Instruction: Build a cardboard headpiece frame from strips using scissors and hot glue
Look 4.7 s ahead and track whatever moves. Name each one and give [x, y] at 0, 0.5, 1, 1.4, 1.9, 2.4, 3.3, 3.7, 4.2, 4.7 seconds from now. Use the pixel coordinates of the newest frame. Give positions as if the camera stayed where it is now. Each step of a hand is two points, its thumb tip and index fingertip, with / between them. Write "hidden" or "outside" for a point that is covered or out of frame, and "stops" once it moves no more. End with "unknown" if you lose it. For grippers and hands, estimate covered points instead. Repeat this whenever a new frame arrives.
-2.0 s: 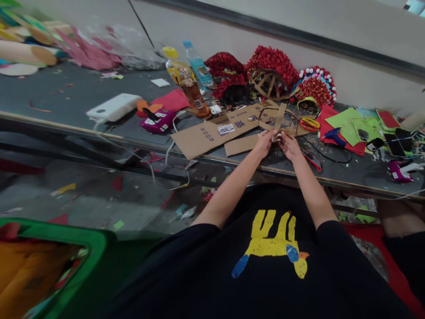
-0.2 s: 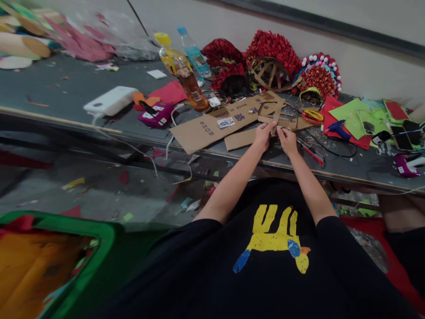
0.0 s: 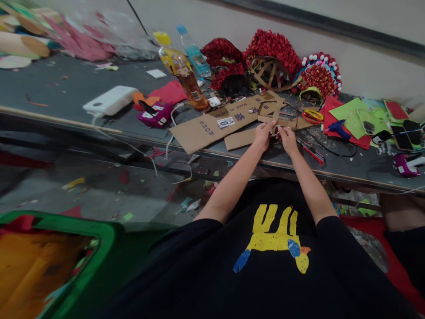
left hand: [277, 119]/[272, 127] [274, 118]/[271, 126] [274, 118]/[271, 126] [275, 119]/[272, 126] [275, 119]/[273, 126] [275, 118]/[270, 127] [274, 117]/[272, 125] [273, 117]/[271, 124] [276, 120]/[273, 124] [283, 127]/[281, 125]
right hand: [277, 125]/[274, 132] [282, 125]/[278, 129] [282, 127]/[282, 131] [283, 124]/[282, 131] [282, 124]/[282, 131] [277, 129]/[276, 129] [276, 129]/[274, 133] [274, 131]/[273, 132] [278, 126]/[277, 126] [282, 125]/[283, 125]

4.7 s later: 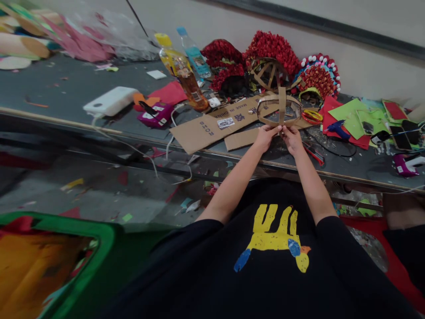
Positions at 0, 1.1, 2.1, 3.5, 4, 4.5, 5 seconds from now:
cardboard ring frame with cross strips: [280, 110] [281, 113] [268, 113] [270, 116] [269, 120] [263, 120] [261, 117]

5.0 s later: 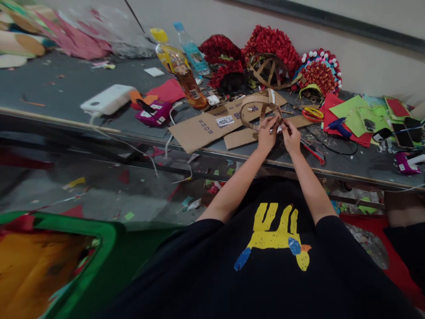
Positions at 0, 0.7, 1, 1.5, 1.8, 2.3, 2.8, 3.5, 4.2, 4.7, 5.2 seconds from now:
cardboard ring frame with cross strips: [261, 114] [284, 117] [285, 113] [285, 113] [285, 116] [289, 118] [290, 119] stops
blue hot glue gun: [339, 125] [338, 124] [340, 125] [348, 124] [329, 120] [307, 143] [303, 144] [302, 146] stops
left hand: [279, 123]/[280, 117] [280, 130]/[286, 126] [277, 133]/[283, 130] [276, 131]/[284, 128] [272, 129]/[273, 128] [268, 128]/[275, 128] [275, 134]/[281, 135] [279, 137]/[283, 136] stops
right hand: [282, 124]/[279, 119] [337, 132]/[345, 125] [338, 133]/[346, 129] [345, 132]/[347, 130] [323, 130]/[324, 132] [305, 151]/[306, 152] [302, 152]/[305, 155] [301, 154]/[301, 154] [301, 155]/[304, 157] stops

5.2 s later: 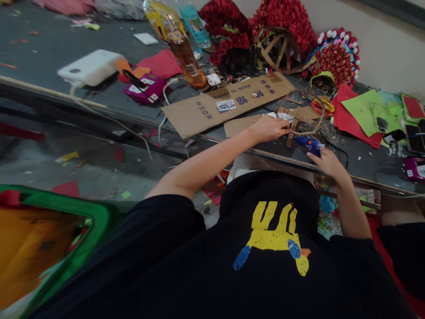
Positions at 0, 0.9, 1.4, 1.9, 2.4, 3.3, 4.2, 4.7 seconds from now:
cardboard ring frame with cross strips: [299, 113] [298, 117] [298, 118] [299, 121] [299, 123] [297, 125] stops
blue hot glue gun: [310, 144] [353, 125] [346, 125] [342, 126] [345, 129] stops
left hand: [288, 132]/[288, 131] [287, 136]/[288, 135] [286, 137]/[289, 136] [288, 139]/[287, 138] [286, 140]/[286, 140] [284, 142]/[286, 141] [286, 142]/[288, 142] [281, 142]/[290, 141]
right hand: [307, 153]/[309, 154] [347, 128]/[354, 127] [344, 130]/[351, 125] [334, 131]/[334, 123] [299, 145]/[292, 140] [297, 145]/[292, 140] [293, 141]/[291, 140] [297, 143]/[292, 141]

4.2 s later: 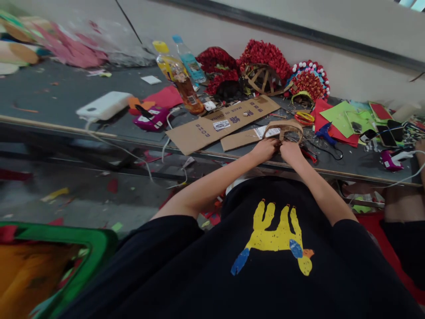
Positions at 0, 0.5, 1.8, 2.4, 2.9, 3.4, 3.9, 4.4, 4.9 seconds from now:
cardboard ring frame with cross strips: [283, 133] [283, 136] [283, 133] [283, 135] [283, 134] [283, 132] [284, 131] [284, 127] [281, 123]
left hand: [276, 150]/[278, 149] [272, 150]/[280, 149] [274, 150]/[281, 148] [274, 150]/[280, 148] [274, 150]/[281, 148] [274, 146]/[281, 143] [273, 147]/[276, 145] [273, 146]/[277, 143] [272, 144]/[277, 139]
right hand: [282, 148]/[281, 148] [286, 149]/[282, 148] [286, 150]/[282, 148] [288, 150]/[281, 147] [287, 150]/[281, 146] [288, 147]/[281, 143] [291, 147]/[286, 144] [291, 147]/[285, 143] [291, 147]/[284, 139]

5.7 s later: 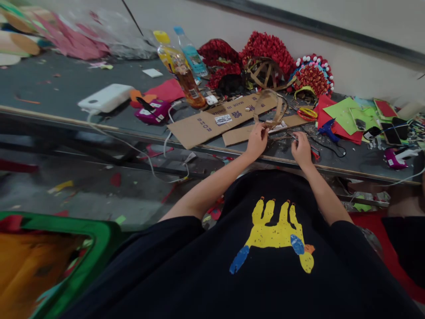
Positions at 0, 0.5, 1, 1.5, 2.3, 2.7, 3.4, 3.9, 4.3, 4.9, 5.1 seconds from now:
left hand: [268, 129]/[268, 129] [262, 123]/[263, 123] [262, 122]/[262, 122] [265, 125]/[266, 124] [267, 126]/[270, 125] stops
right hand: [295, 142]/[291, 134] [295, 142]/[291, 135] [294, 140]/[289, 135] [269, 130]/[267, 130] [285, 114]/[285, 116] [276, 120]/[280, 122] [277, 127]/[278, 129] [276, 124]/[279, 127] [276, 124]/[278, 127] [277, 123]/[279, 127] [280, 122]/[278, 122]

